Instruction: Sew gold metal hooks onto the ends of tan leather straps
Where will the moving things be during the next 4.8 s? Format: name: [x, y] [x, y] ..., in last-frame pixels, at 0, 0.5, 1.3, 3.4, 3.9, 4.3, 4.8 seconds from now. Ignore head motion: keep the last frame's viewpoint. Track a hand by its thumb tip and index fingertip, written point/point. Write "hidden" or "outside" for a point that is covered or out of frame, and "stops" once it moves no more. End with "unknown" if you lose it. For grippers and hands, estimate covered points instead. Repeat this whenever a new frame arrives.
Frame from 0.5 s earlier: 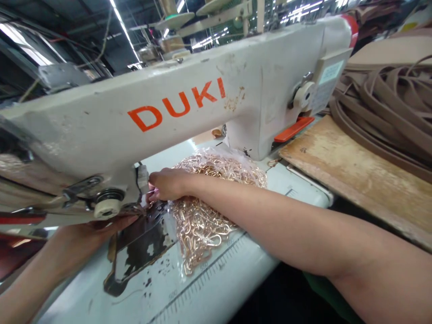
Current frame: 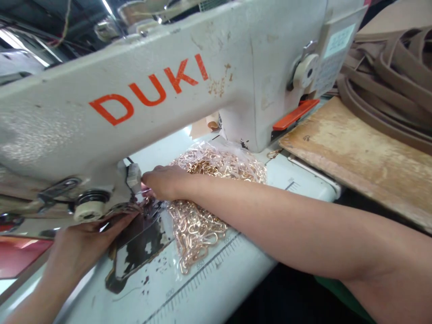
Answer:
tan leather strap: hidden hidden [91, 267] outside outside outside outside
gold metal hook: hidden hidden [117, 250] [39, 255] [81, 244] [103, 230] [88, 249]
right hand: [147, 195]/[145, 190] [153, 193]/[158, 188] [157, 203]/[162, 198] unknown

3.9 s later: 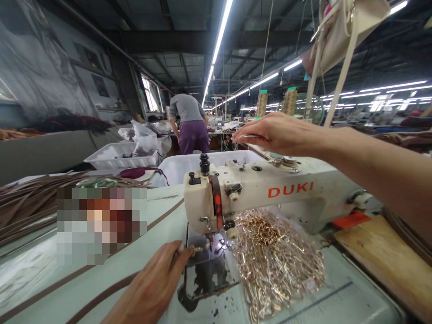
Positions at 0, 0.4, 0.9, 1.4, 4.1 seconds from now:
tan leather strap: [118, 286] [108, 296] [116, 311] [127, 307] [190, 250]
gold metal hook: [196, 249] [191, 243] [197, 256] [218, 268] [202, 249]
metal thread snips: [275, 121] [271, 122] [235, 298] hidden hidden
left hand: [160, 275]/[193, 252] [173, 247]/[180, 243] [185, 257]/[193, 260] [198, 269]/[204, 273] [192, 250]/[191, 252]

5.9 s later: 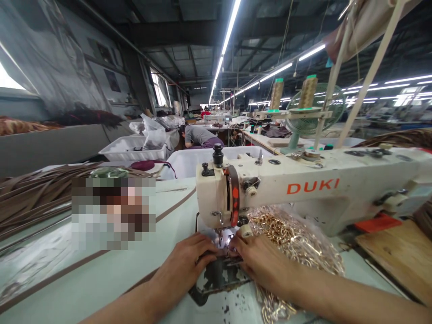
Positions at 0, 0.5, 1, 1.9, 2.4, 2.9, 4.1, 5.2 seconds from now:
tan leather strap: [147, 276] [144, 265] [145, 265] [150, 255] [139, 259] [133, 263] [208, 243] hidden
gold metal hook: [228, 251] [227, 239] [224, 243] [229, 245] [233, 242] [230, 242] [225, 241] hidden
metal thread snips: [283, 291] [269, 263] [288, 245] [340, 194] [275, 130] hidden [292, 120] [300, 135]
left hand: [214, 254]/[220, 254] [213, 248]/[220, 252] [212, 244]/[222, 243] [214, 245]/[222, 246] [212, 246]/[220, 242] [211, 247]/[219, 242] [210, 244]/[216, 247] unknown
right hand: [249, 255]/[233, 246] [252, 242]/[252, 242] [268, 301]/[269, 303] [304, 170]/[292, 163] [260, 152]/[257, 151] unknown

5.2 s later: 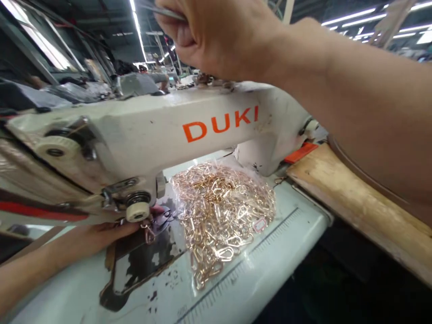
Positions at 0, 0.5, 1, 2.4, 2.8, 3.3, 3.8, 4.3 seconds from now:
tan leather strap: hidden hidden [129, 241] outside outside outside outside [2, 286]
gold metal hook: hidden hidden [155, 234] [150, 218] [147, 217] [152, 218] [148, 221] [148, 220]
metal thread snips: [169, 14] outside outside outside outside outside hidden hidden

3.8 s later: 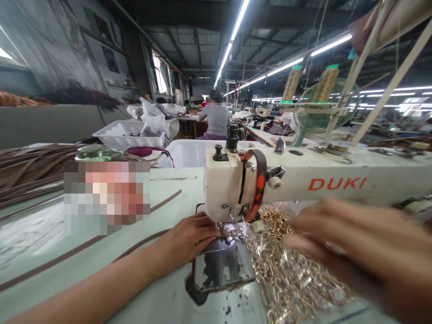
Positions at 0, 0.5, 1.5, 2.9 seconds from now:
tan leather strap: [149, 239] [151, 237] [146, 240] [229, 311]
left hand: [217, 237]/[231, 236] [218, 235]/[239, 232] [218, 234]/[235, 232] [225, 310]/[230, 254]

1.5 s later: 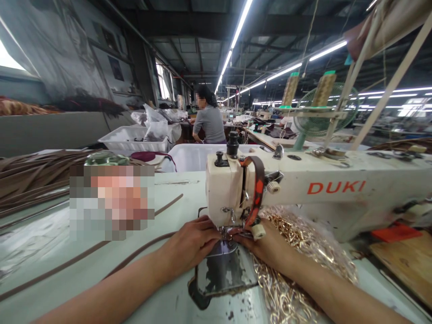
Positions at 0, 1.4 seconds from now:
tan leather strap: [150, 244] [231, 316]
left hand: [220, 238]/[236, 236] [227, 315]/[231, 258]
right hand: [238, 235]/[234, 232] [249, 254]/[243, 251]

